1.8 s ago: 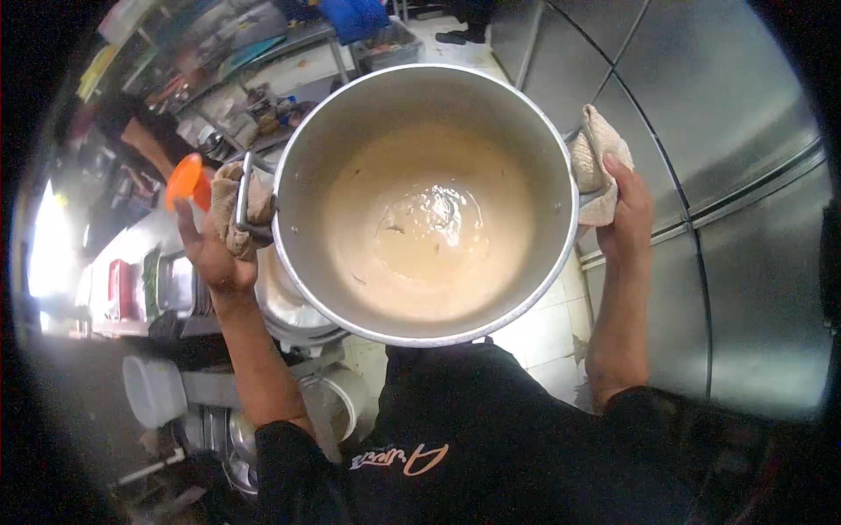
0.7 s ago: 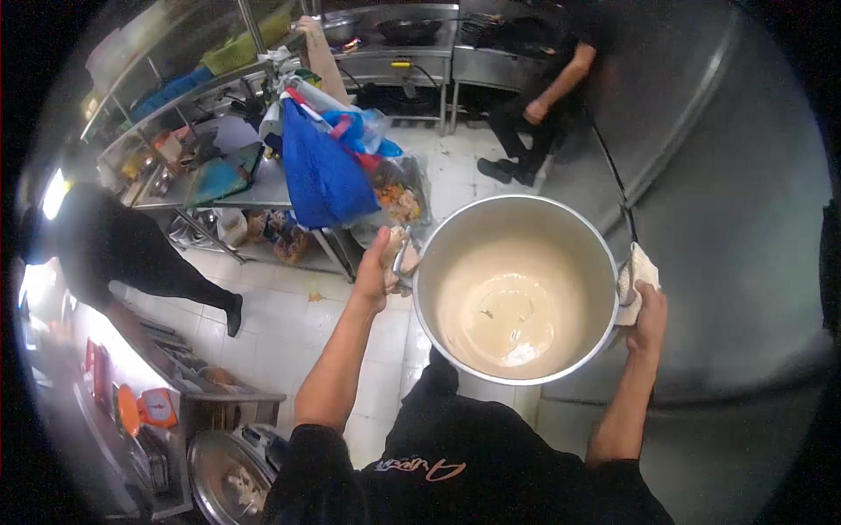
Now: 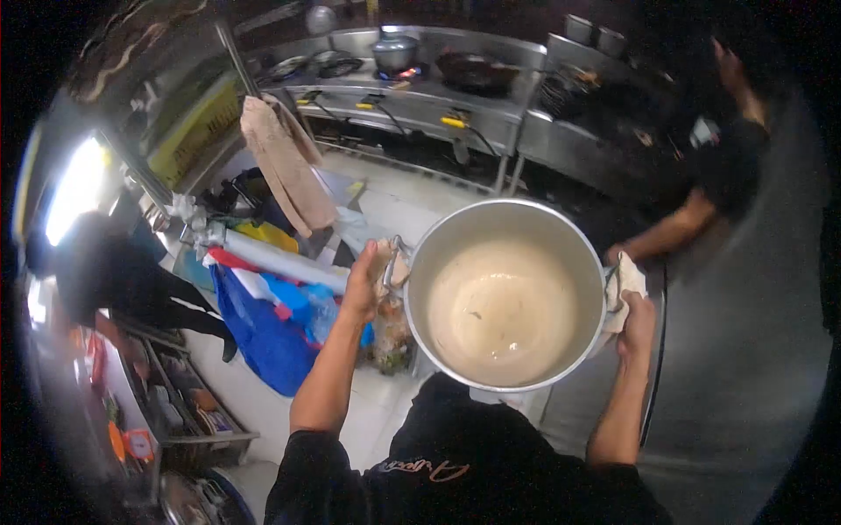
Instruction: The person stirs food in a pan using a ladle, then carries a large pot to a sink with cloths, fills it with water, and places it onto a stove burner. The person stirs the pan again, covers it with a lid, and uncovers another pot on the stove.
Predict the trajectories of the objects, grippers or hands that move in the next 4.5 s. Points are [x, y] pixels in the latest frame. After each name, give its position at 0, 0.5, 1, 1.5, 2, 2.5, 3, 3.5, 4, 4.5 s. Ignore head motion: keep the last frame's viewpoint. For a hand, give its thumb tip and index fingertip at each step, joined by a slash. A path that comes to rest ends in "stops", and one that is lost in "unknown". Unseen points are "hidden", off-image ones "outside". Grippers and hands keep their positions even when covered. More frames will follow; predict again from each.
large aluminum stockpot: [505, 295] [488, 143] [416, 102] [348, 77] [278, 83] [238, 85] [219, 87] [206, 72] [204, 59] [212, 62]
small beige cloth: [389, 269] [410, 136] [359, 112] [303, 85] [244, 83] [212, 85] [193, 90] [183, 77] [182, 60] [195, 63]
cream dish towel: [622, 291] [569, 139] [475, 81] [388, 60] [312, 74] [258, 76] [244, 77] [230, 55] [226, 47] [234, 50]
left hand: [371, 242]/[395, 245] [393, 120]/[409, 127] [346, 105]/[354, 108] [289, 83]/[297, 89] [230, 85]/[233, 92] [200, 89]/[205, 92] [183, 92]/[188, 95] [175, 77]/[180, 77] [178, 56]/[181, 56] [191, 59]/[194, 60]
right hand: [627, 294]/[620, 287] [567, 125]/[562, 126] [469, 70]/[467, 73] [381, 46]/[382, 51] [307, 59]/[306, 63] [258, 63]/[259, 67] [239, 67]/[242, 71] [224, 51]/[224, 53] [222, 38]/[220, 39] [229, 46]/[230, 46]

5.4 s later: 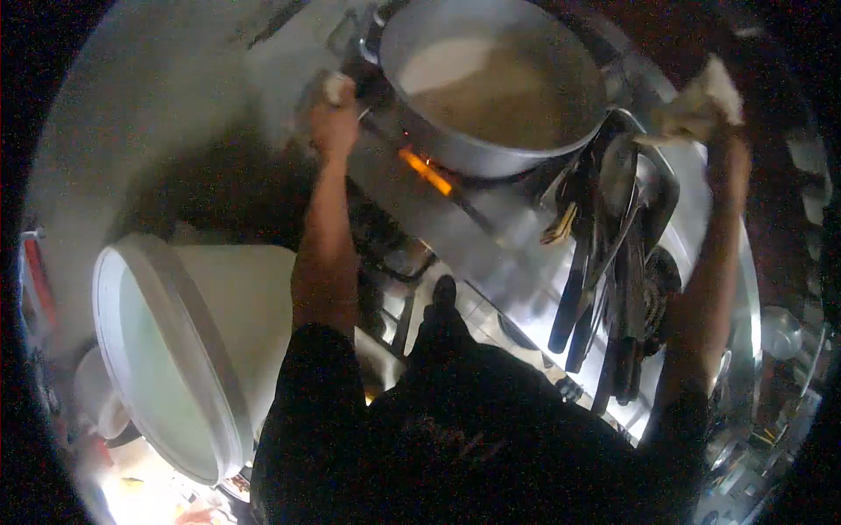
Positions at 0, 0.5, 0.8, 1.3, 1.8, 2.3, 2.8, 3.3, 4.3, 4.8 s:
small beige cloth: [334, 89] [373, 158] stops
cream dish towel: [696, 105] [683, 373] [602, 356] stops
long metal ladle: [674, 438] [674, 438] [674, 438] [678, 418] [686, 421] [689, 435] [689, 463] [691, 442] [675, 447] [681, 438]
left hand: [360, 94]/[339, 88] [386, 198]/[374, 192] [391, 220]/[380, 210] [417, 283]/[407, 271] [473, 330]/[471, 328] [457, 333]/[465, 339] [490, 377]/[487, 381] [487, 371]/[484, 369] [494, 389]/[490, 391] [492, 383]/[490, 385]
right hand: [711, 136]/[714, 125] [676, 384]/[688, 379] [637, 393]/[645, 393] [647, 462]/[656, 460] [660, 464]/[664, 461] [664, 477]/[670, 473] [676, 507]/[682, 499] [659, 480]/[664, 476] [649, 495]/[657, 487] [650, 486]/[656, 479]

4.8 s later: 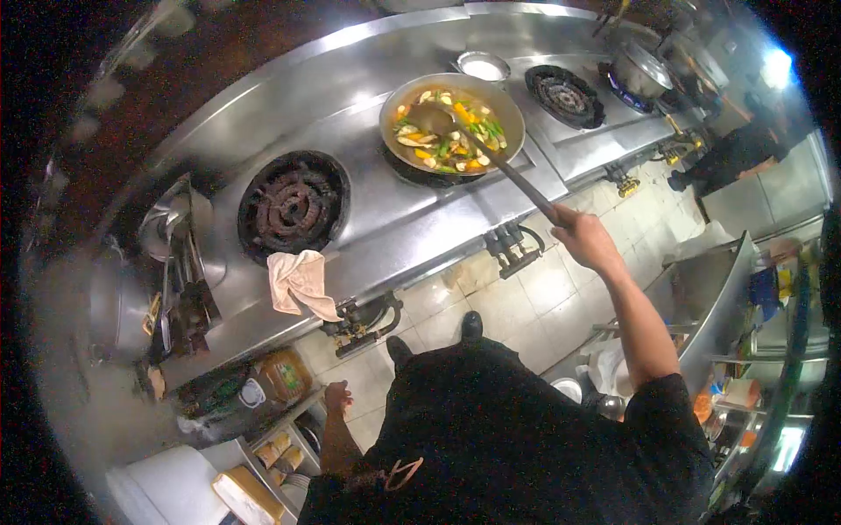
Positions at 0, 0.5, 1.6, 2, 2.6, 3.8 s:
long metal ladle: [489, 155] [478, 150] [507, 157] [476, 165] [510, 162] [543, 114]
left hand: [344, 384]/[343, 387] [343, 384]/[345, 387] [337, 374]/[343, 377] [338, 379]/[345, 381] [408, 350]/[398, 357] [514, 53]/[514, 50]
right hand: [555, 229]/[552, 211] [550, 225]/[550, 203] [559, 245]/[560, 222] [525, 247]/[525, 231] [555, 243]/[555, 223] [572, 211]/[575, 194]

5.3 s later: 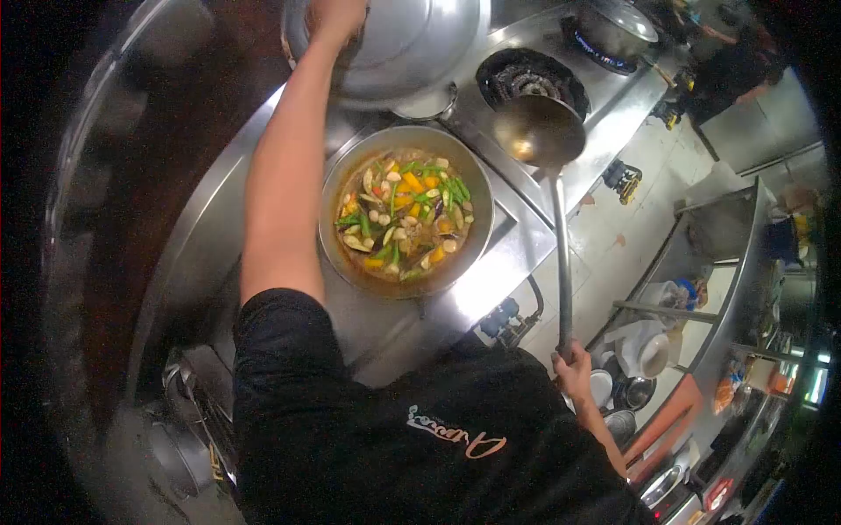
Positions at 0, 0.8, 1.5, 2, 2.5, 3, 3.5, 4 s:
long metal ladle: [560, 223] [557, 247] [508, 229] [501, 221] stops
wide aluminum pan lid: [388, 37] [405, 207] stops
yellow-handled kitchen knife: hidden [656, 67] [656, 67] [656, 67] [656, 67] [656, 67] [654, 61] [678, 43]
left hand: [358, 1]/[345, 8] [394, 194]/[386, 188] [532, 281]/[525, 247] [640, 345]/[639, 324] [656, 252]/[650, 237] [669, 159]/[658, 149] [657, 170]/[648, 170] [643, 235]/[638, 241]
right hand: [555, 355]/[560, 356] [571, 366]/[572, 364] [545, 316]/[536, 311] [630, 345]/[624, 341] [662, 265]/[657, 264] [691, 155]/[693, 152] [662, 78]/[660, 73] [689, 72]/[684, 68]

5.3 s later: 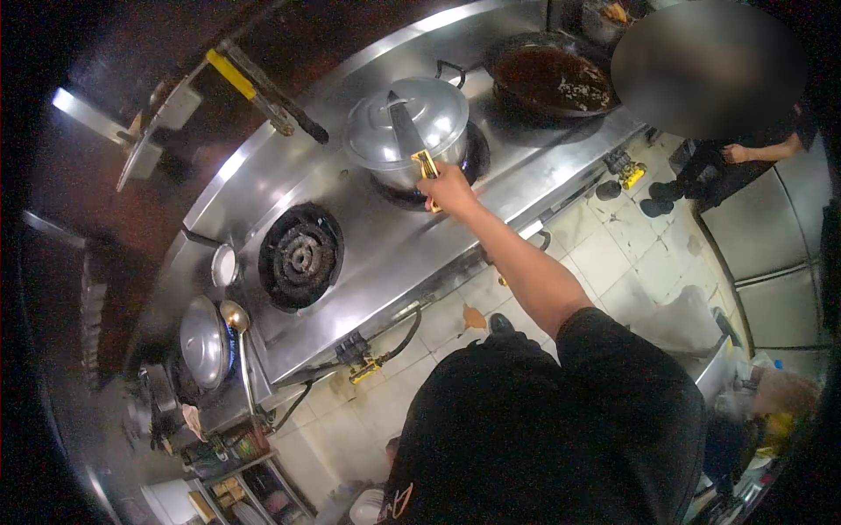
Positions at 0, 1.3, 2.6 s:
yellow-handled kitchen knife: [413, 144] [420, 197] [361, 330]
left hand: [404, 432]/[402, 431] [411, 426]/[408, 426] [433, 450]/[432, 452]
right hand: [422, 184]/[425, 183] [450, 238]/[446, 230] [346, 404]/[327, 395]

